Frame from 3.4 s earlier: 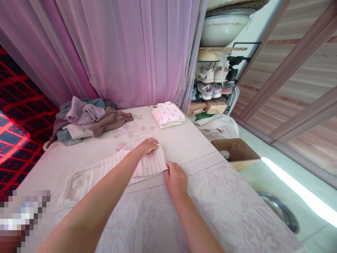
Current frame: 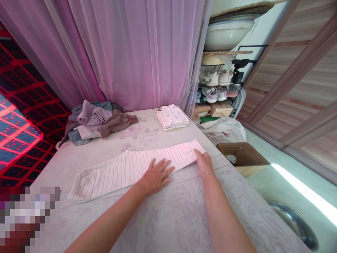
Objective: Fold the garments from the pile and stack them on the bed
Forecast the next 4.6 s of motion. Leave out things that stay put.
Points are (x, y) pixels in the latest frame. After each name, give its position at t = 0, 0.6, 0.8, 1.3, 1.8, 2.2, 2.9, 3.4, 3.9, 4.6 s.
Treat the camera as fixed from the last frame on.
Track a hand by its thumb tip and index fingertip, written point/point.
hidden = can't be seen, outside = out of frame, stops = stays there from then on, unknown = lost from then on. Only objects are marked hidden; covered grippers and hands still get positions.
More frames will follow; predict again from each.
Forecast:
pink and white striped pants: (132, 169) (127, 170) (118, 171) (117, 171) (117, 173) (117, 173) (114, 174) stops
left hand: (171, 179)/(174, 168) (169, 171)/(171, 165) (149, 151)/(155, 152) (144, 163)/(141, 155) (146, 167)/(148, 156) (151, 171)/(150, 159) (142, 164)/(136, 163) (137, 164)/(135, 160) (146, 170)/(146, 160) (147, 172)/(142, 158)
right hand: (194, 150)/(193, 148) (179, 147)/(176, 145) (161, 158)/(160, 150) (160, 166)/(158, 156) (157, 163)/(156, 153) (158, 164)/(157, 154) (170, 164)/(171, 162) (169, 166)/(168, 159) (160, 163)/(159, 153) (165, 165)/(168, 161)

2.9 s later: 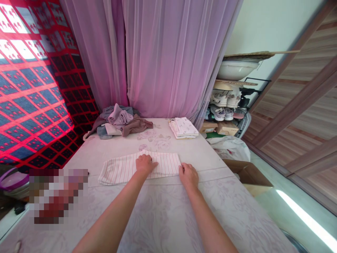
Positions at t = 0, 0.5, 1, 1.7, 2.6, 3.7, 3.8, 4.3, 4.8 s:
pink and white striped pants: (133, 167) (134, 166) (135, 166) (134, 167) (128, 167) (124, 168) (125, 168) (128, 167) (135, 135)
left hand: (156, 163)/(151, 161) (153, 161)/(151, 158) (160, 168)/(160, 159) (161, 170)/(157, 158) (115, 162)/(116, 162) (123, 170)/(119, 160) (123, 170)/(119, 160) (117, 168)/(117, 160) (113, 165)/(113, 158)
right hand: (181, 166)/(181, 166) (180, 168)/(179, 162) (172, 164)/(171, 156) (176, 167)/(178, 164) (148, 163)/(145, 163) (124, 169)/(127, 160) (124, 170)/(127, 160) (136, 162)/(136, 161) (141, 132)/(137, 124)

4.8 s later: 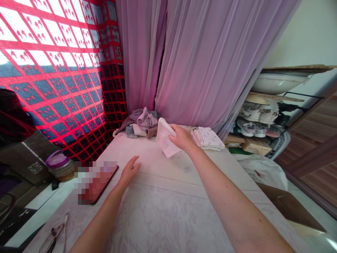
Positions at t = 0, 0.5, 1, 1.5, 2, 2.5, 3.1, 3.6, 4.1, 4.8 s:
pink and white striped pants: (166, 138) (174, 166) (174, 166) (176, 163) (176, 160) (180, 160) (192, 165) (215, 120) (210, 132) (211, 132)
left hand: (139, 163)/(139, 157) (152, 169)/(153, 165) (160, 178)/(160, 171) (163, 179)/(165, 177) (165, 180)/(169, 169) (171, 169)/(173, 166) (161, 165)/(160, 164) (155, 166)/(155, 164) stops
right hand: (172, 136)/(168, 128) (183, 183)/(180, 180) (183, 185)/(180, 176) (174, 183)/(172, 172) (176, 174)/(170, 169) (184, 173)/(179, 176) (199, 168)/(200, 169) (226, 120)/(224, 118) (213, 140)/(212, 139) (209, 140)/(211, 139)

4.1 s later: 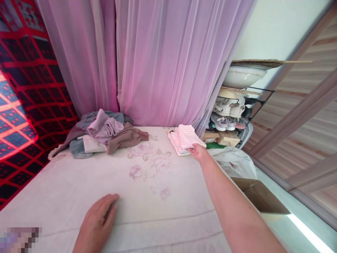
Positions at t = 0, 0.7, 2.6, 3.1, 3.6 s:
pink and white striped pants: (188, 136) (189, 136) hidden (188, 124) (188, 134)

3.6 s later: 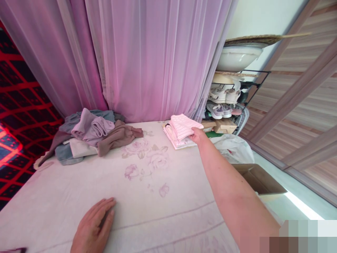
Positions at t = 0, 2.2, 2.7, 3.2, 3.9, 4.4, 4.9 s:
right hand: (190, 127)/(191, 124) (190, 127)/(192, 127) (176, 130)/(180, 128) (179, 128)/(180, 129) (179, 127)/(180, 128) (174, 128)/(176, 129) (182, 128)/(182, 130)

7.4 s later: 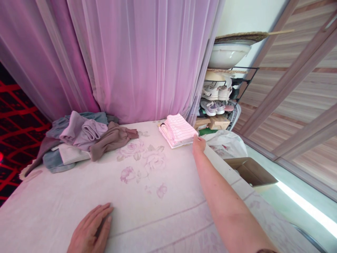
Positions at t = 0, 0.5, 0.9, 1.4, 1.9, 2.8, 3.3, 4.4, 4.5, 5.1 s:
lilac garment: (83, 131) (83, 131) (83, 131) (83, 131) (83, 131) (83, 131) (83, 131) (119, 149) (126, 152) (153, 184)
left hand: (111, 221)/(112, 211) (111, 219)/(112, 210) (109, 215)/(112, 209) (109, 216)/(114, 204) (107, 219)/(110, 204) (79, 178)/(82, 168) (66, 148)/(73, 140) (96, 118)/(87, 119) (106, 114)/(99, 119) (134, 171)/(140, 158)

